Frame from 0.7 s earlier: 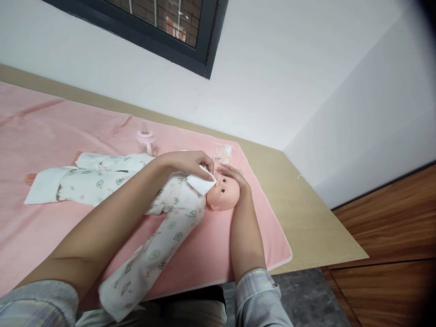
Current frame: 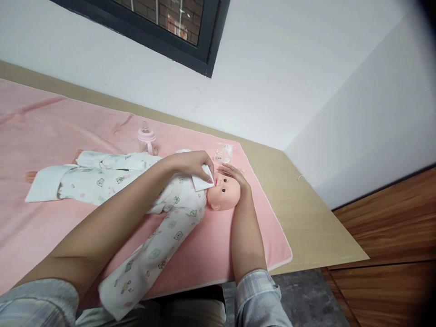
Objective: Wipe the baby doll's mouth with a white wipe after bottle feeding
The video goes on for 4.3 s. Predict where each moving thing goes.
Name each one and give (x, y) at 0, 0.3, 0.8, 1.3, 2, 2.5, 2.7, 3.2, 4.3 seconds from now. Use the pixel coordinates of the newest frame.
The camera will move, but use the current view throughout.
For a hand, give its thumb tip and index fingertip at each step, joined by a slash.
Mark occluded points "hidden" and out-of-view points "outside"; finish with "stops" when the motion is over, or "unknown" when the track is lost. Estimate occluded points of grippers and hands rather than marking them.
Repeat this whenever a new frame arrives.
white wipe: (202, 180) (204, 183) (204, 182) (209, 175) (212, 174) (213, 174) (213, 178) (214, 177) (207, 181)
left hand: (211, 182)/(212, 182) (211, 184)/(212, 183) (207, 180)/(211, 182) (206, 175)/(211, 177) (211, 174)/(217, 176) (215, 175)/(219, 176) (216, 179)/(220, 181) (215, 176)/(220, 178) (208, 181)/(213, 182)

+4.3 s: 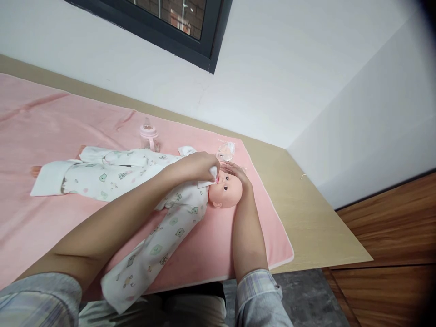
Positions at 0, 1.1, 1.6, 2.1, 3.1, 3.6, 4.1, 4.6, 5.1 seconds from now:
white wipe: (209, 178) (213, 171) (214, 171) (215, 176) (201, 151) (200, 147) (220, 149) (225, 147) (225, 151)
left hand: (210, 178)/(215, 180) (210, 171)/(215, 173) (212, 170)/(216, 172) (218, 177)/(220, 177) (204, 148)/(208, 142) (201, 145)/(205, 137) (204, 136)/(199, 137) (200, 130)/(194, 135) (179, 120)/(176, 124)
right hand: (226, 166)/(226, 162) (226, 165)/(225, 162) (226, 165)/(225, 162) (226, 166)/(225, 162) (231, 155)/(227, 152) (215, 170)/(204, 160) (230, 150)/(226, 146) (227, 157)/(230, 146) (231, 160)/(235, 152)

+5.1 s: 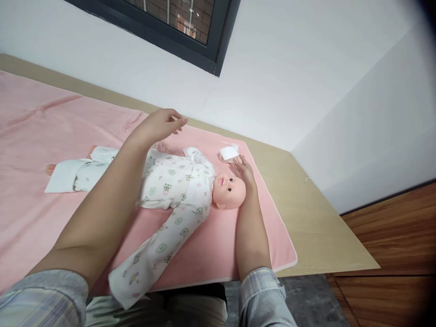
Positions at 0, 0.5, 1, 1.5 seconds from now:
left hand: (186, 122)/(183, 126) (165, 122)/(146, 117) unknown
right hand: (235, 161)/(239, 154) (252, 168)/(251, 162) (243, 173)/(251, 165) (243, 172)/(254, 166)

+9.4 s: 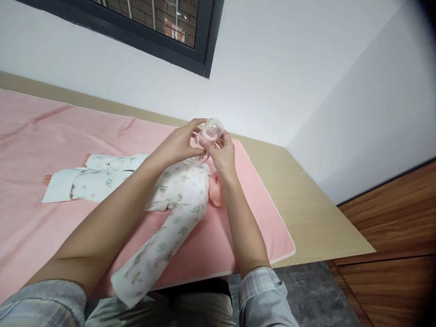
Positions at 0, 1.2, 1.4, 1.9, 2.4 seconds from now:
baby bottle with pink handles: (206, 140) (161, 140) (159, 141) stops
clear bottle cap: (215, 128) (162, 129) (160, 130) (158, 132) (155, 132)
left hand: (207, 152)/(209, 122) (170, 141)/(161, 134) (167, 142)/(158, 135) (164, 142)/(153, 140) (165, 151)/(149, 131)
right hand: (201, 138)/(212, 125) (238, 172)/(243, 167) (238, 173)/(244, 168) (238, 171)/(247, 166) (242, 165)/(248, 164)

